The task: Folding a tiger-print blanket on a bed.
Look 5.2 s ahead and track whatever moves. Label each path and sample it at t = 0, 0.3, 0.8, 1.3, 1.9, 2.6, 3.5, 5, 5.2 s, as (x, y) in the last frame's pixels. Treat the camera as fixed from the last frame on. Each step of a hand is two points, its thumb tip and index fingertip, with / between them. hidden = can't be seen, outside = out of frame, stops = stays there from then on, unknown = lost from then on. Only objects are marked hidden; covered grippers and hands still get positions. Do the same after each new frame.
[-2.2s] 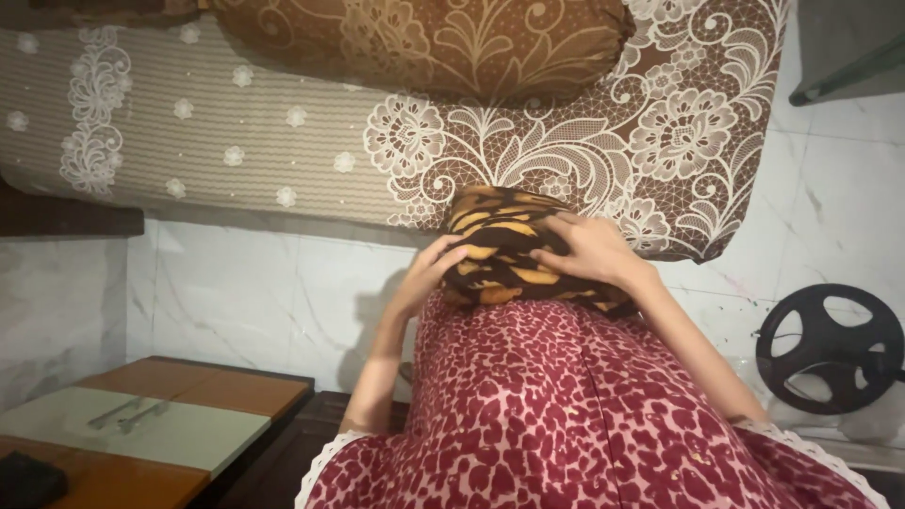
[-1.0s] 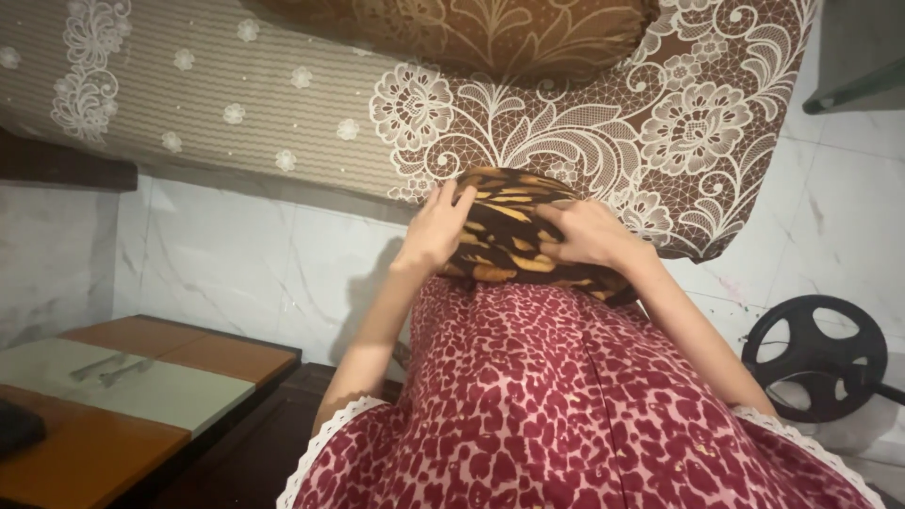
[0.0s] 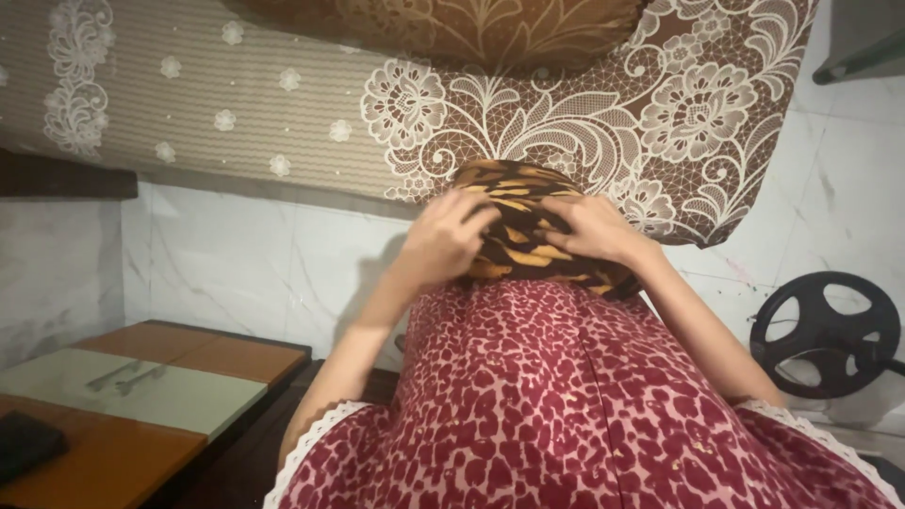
left hand: (469, 230)/(494, 206) (507, 253)/(530, 235) (513, 250)/(509, 239) (503, 234)/(494, 228) (457, 236)/(463, 229) (456, 249)/(462, 224) (468, 253)/(469, 215) (459, 278)/(476, 255) (453, 258)/(472, 250)
right hand: (546, 237)/(537, 200) (551, 245)/(542, 205) (585, 252)/(564, 236) (595, 262)/(603, 230) (604, 275)/(602, 244) (613, 267)/(603, 215) (579, 276)/(578, 252) (617, 260)/(624, 239) (619, 247)/(626, 228)

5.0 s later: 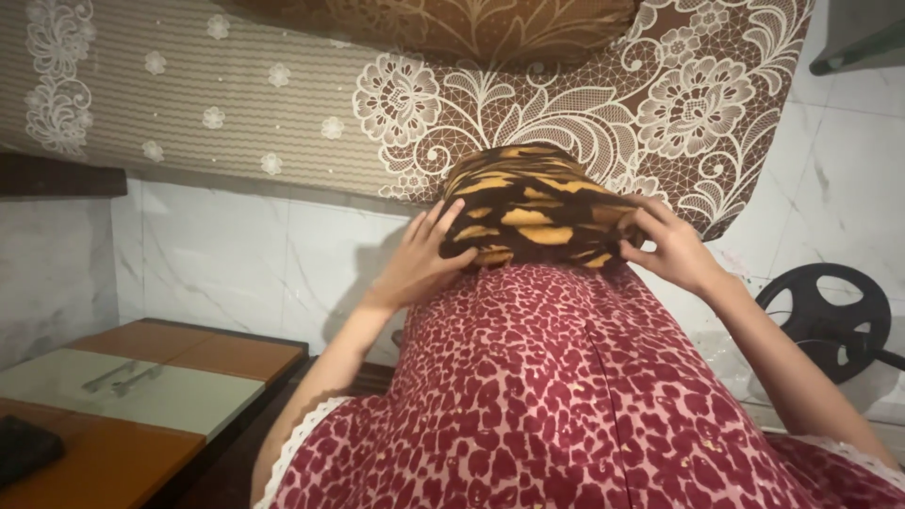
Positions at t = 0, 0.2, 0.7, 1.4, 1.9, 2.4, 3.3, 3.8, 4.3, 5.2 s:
tiger-print blanket: (532, 208) (531, 204) (541, 198) (541, 190) (547, 200) (550, 197) (601, 164) (623, 198) (568, 112) (635, 73)
left hand: (461, 270)/(477, 246) (454, 250)/(473, 241) (460, 237)/(472, 231) (431, 213)/(432, 211) (463, 231)/(487, 200) (471, 224)/(480, 188) (550, 211)/(569, 169) (515, 238)/(519, 217) (517, 128)/(524, 76) (628, 234)/(652, 84)
right hand: (620, 248)/(627, 227) (621, 235)/(629, 216) (627, 220)/(632, 202) (632, 226)/(634, 207) (628, 234)/(631, 214) (610, 249)/(614, 218) (573, 216)/(656, 84) (581, 172)/(611, 85) (574, 249)/(570, 229) (609, 141)/(625, 91)

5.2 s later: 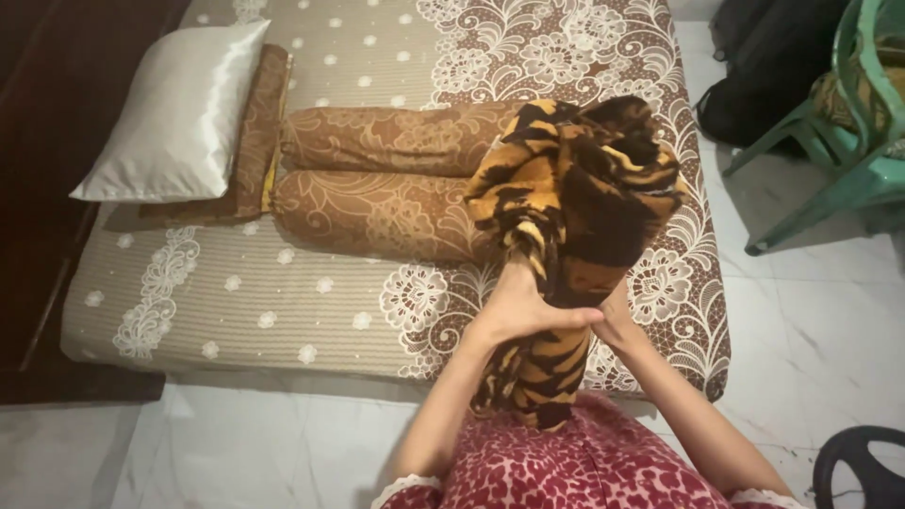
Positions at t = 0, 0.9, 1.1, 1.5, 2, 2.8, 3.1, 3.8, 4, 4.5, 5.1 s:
tiger-print blanket: (566, 233) (589, 280) (587, 289) (600, 305) (598, 286) (594, 277) (589, 278) (605, 278) (603, 294) (628, 262) (630, 250)
left hand: (596, 319)/(571, 233) (556, 363)/(566, 264) (534, 352)/(542, 251) (515, 308)/(540, 264) (496, 270)/(543, 250) (498, 261)/(487, 288) (454, 243)/(473, 260) (602, 373)/(634, 281) (606, 352)/(600, 249) (494, 246)/(472, 209) (448, 315)/(453, 308)
right hand: (576, 279)/(575, 250) (640, 296)/(646, 195) (632, 318)/(628, 257) (613, 334)/(605, 338) (611, 351)/(603, 308) (622, 342)/(598, 309) (627, 331)/(598, 310) (633, 330)/(647, 256) (619, 325)/(613, 218) (647, 246)/(674, 203) (809, 190)/(795, 186)

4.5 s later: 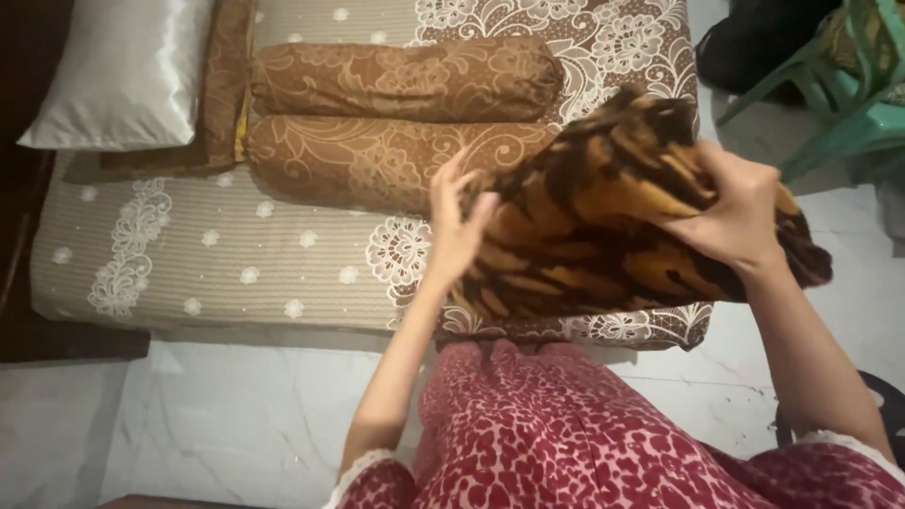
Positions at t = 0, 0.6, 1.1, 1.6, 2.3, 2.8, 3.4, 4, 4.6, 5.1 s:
tiger-print blanket: (622, 219) (623, 207) (614, 284) (626, 285) (625, 252) (612, 235) (622, 224) (640, 242) (640, 235) (634, 242)
left hand: (485, 199)/(463, 160) (436, 271)/(442, 264) (461, 276)/(467, 264) (492, 314)/(495, 313) (605, 278)/(595, 248) (568, 247)/(554, 224) (538, 215)/(527, 212) (539, 221)/(536, 229) (556, 218)/(539, 228) (565, 255)/(552, 261)
right hand: (645, 202)/(676, 156) (813, 147)/(798, 143) (750, 207)/(724, 213) (715, 261)/(726, 257) (608, 265)/(607, 243) (644, 228)/(653, 207) (604, 284)/(616, 265) (606, 277)/(615, 272) (604, 278)/(610, 279) (615, 282)/(617, 285)

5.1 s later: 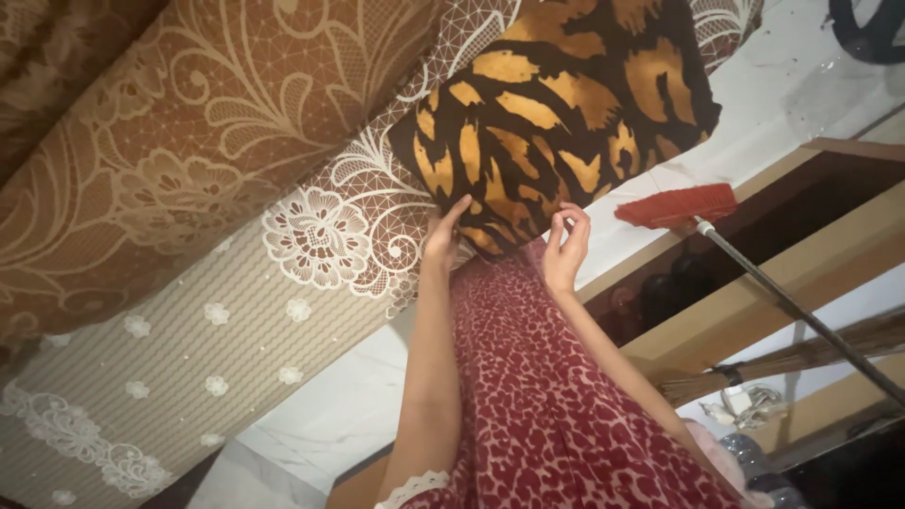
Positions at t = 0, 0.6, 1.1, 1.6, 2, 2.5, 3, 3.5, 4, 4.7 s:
tiger-print blanket: (554, 116) (535, 159) (478, 282) (404, 389) (228, 503) outside outside outside outside outside
left hand: (469, 200)/(450, 190) (481, 231)/(472, 209) (481, 301)/(437, 260) outside/(272, 496) outside outside outside outside outside outside
right hand: (558, 216)/(562, 215) (553, 249)/(539, 237) (548, 342)/(506, 329) (529, 315)/(505, 256) (353, 269)/(365, 281) outside outside outside outside outside

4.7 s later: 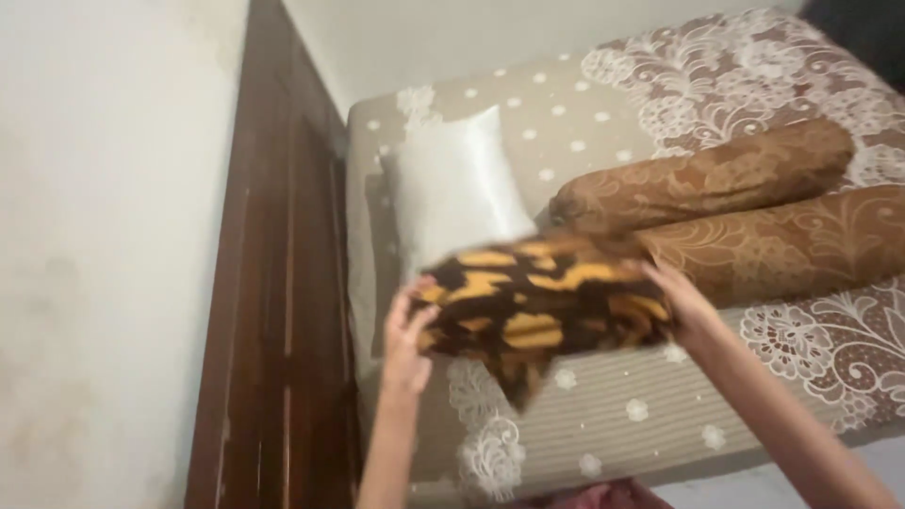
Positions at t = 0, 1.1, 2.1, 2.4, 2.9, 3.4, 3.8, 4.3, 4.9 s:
tiger-print blanket: (544, 300) (370, 183) (370, 183) hidden hidden hidden hidden hidden hidden
left hand: (435, 311)/(428, 281) (684, 465)/(684, 461) outside outside outside outside outside outside outside
right hand: (639, 265)/(623, 260) (740, 506)/(725, 504) outside outside outside outside outside outside outside

